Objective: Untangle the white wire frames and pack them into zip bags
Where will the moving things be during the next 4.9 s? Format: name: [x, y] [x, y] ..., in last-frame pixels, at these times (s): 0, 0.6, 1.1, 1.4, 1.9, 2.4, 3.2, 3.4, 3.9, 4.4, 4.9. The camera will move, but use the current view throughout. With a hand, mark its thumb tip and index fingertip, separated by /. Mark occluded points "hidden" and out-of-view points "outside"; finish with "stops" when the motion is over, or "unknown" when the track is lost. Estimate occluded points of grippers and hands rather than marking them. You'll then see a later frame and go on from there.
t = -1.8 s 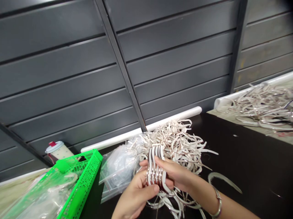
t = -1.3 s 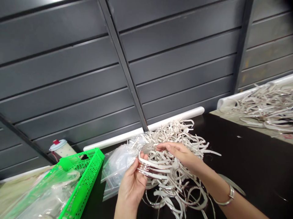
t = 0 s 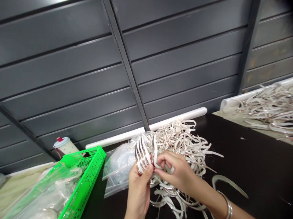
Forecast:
bunch of white wire frames: [143, 155] [139, 154] [143, 153] [140, 153] [157, 158] [155, 159] [153, 156] [152, 156] [156, 169] [158, 170] [164, 162]
curved white wire frame: [156, 152] [213, 154] hidden hidden hidden hidden hidden hidden hidden hidden hidden
curved white wire frame: hidden hidden [178, 141] [167, 140] [170, 175] [166, 168] [161, 158] [160, 157] hidden hidden hidden
left hand: [155, 164]/[152, 158] [150, 161]/[147, 155] [154, 162]/[152, 158] [150, 162]/[149, 156] [167, 174]/[166, 171] [167, 175]/[166, 168] [165, 172]/[163, 170] [165, 172]/[164, 171] [145, 161]/[145, 154] [146, 161]/[146, 152] [172, 183]/[174, 179]
right hand: [156, 169]/[159, 169] [201, 145]/[202, 148] [180, 142]/[182, 145] [182, 137]/[179, 142] [169, 180]/[168, 177] [168, 161]/[166, 159] [160, 165]/[164, 167] [159, 165]/[163, 167] [163, 155]/[158, 162] [164, 163]/[167, 181] [170, 200]/[153, 177]

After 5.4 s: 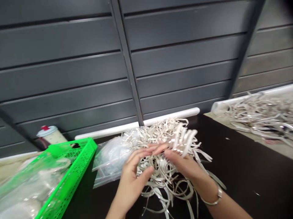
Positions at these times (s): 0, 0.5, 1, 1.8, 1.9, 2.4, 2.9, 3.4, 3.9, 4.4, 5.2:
bunch of white wire frames: [183, 141] [218, 133] [217, 129] [171, 143] [166, 142] [171, 136] [174, 134] [166, 142] [163, 145] [162, 146] [160, 152]
clear zip bag: hidden [112, 156] [113, 156] [123, 138] [126, 135] [131, 147] [149, 159] [145, 168] [147, 169] [154, 171] [146, 160]
left hand: [151, 165]/[152, 152] [117, 158]/[115, 157] [114, 161]/[113, 161] [102, 139]/[103, 142] [100, 137]/[101, 137] [103, 138]/[108, 134] [151, 155]/[153, 159] [140, 150]/[138, 159] [146, 153]/[141, 156] [154, 161]/[148, 173] [142, 159]/[140, 141]
right hand: [163, 152]/[153, 157] [209, 131]/[201, 135] [205, 126]/[197, 133] [165, 132]/[163, 135] [160, 133]/[158, 135] [159, 141]/[158, 141] [160, 143]/[159, 144] [152, 163]/[152, 162] [149, 165]/[152, 166] [151, 173]/[153, 172] [154, 170]/[152, 173]

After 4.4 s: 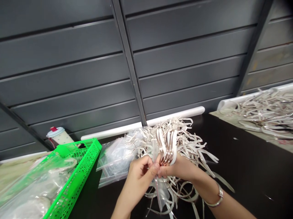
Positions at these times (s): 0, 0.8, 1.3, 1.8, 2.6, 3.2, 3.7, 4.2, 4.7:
bunch of white wire frames: [167, 148] [164, 154] [178, 153] [155, 173] [156, 164] [161, 160] [169, 170] [163, 175] [148, 173]
clear zip bag: [158, 173] [151, 161] [144, 155] [146, 156] [154, 157] [164, 160] [170, 167] [162, 171] [144, 165]
left hand: [158, 163]/[152, 175] [146, 160]/[144, 142] [137, 153]/[139, 154] [142, 158]/[144, 159] [151, 163]/[154, 161] [175, 181]/[180, 177] [155, 170]/[160, 166] [148, 166]/[146, 168] [118, 147]/[120, 154]
right hand: [155, 175]/[158, 174] [158, 171]/[156, 175] [162, 174]/[166, 178] [152, 210]/[163, 202] [150, 165]/[149, 171] [158, 140]/[151, 150] [170, 174]/[160, 178] [170, 163]/[173, 167] [154, 159]/[157, 167]

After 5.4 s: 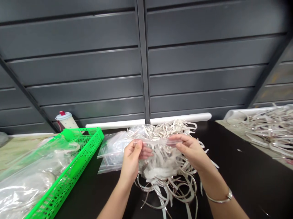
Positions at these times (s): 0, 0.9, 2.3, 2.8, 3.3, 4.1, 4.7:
clear zip bag: [159, 158] [156, 159] [49, 161] stops
small bunch of white wire frames: hidden hidden hidden hidden [150, 145] [143, 135] [141, 134]
left hand: [143, 139]/[144, 146] [135, 143]/[135, 148] unknown
right hand: [172, 144]/[168, 141] [171, 156]/[165, 147] [216, 138]/[213, 137] [161, 156]/[167, 166] [162, 142]/[162, 149] [171, 143]/[166, 146] [170, 137]/[173, 143]

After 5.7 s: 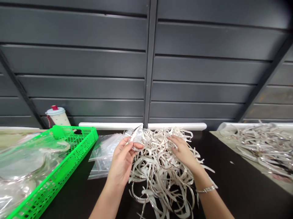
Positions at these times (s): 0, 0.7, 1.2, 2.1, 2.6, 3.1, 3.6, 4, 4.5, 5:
small bunch of white wire frames: [135, 134] [124, 132] [131, 132] [129, 131] [129, 131] [130, 131] [130, 131] [133, 142] [144, 138] [145, 143]
curved white wire frame: hidden hidden hidden [167, 151] [174, 122] hidden hidden hidden hidden hidden
curved white wire frame: hidden hidden hidden hidden hidden hidden [168, 132] [169, 139] [186, 129] [148, 147]
left hand: [134, 141]/[133, 141] [124, 139]/[122, 138] [128, 141]/[127, 140] [125, 141]/[122, 141] [124, 141]/[122, 141] [125, 142]/[122, 141] [125, 141]/[122, 141] [133, 142]/[131, 142] [146, 145]/[147, 142] [155, 151]/[153, 145]
right hand: [174, 146]/[166, 137] [174, 126]/[168, 124] [172, 167]/[164, 163] [168, 153]/[170, 154] [183, 129]/[183, 133] [167, 163]/[164, 158] [169, 137]/[169, 136] [173, 142]/[173, 139] [181, 147]/[183, 143] [158, 157]/[155, 154]

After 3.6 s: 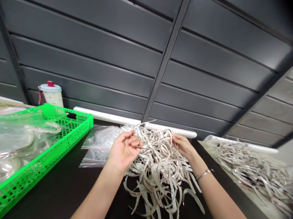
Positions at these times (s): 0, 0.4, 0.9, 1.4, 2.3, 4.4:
small bunch of white wire frames: [140, 125] [140, 136] [151, 134] [154, 139] [149, 130] [152, 133]
curved white wire frame: [168, 134] [170, 140] [195, 133] [156, 143] hidden hidden
left hand: [132, 134]/[132, 133] [139, 136]/[139, 136] [153, 141]/[153, 139] [165, 147]/[161, 142] [154, 138]/[155, 136] [157, 141]/[156, 142]
right hand: [170, 138]/[168, 138] [174, 143]/[173, 141] [188, 148]/[189, 145] [165, 154]/[159, 151] [159, 151]/[163, 157] unknown

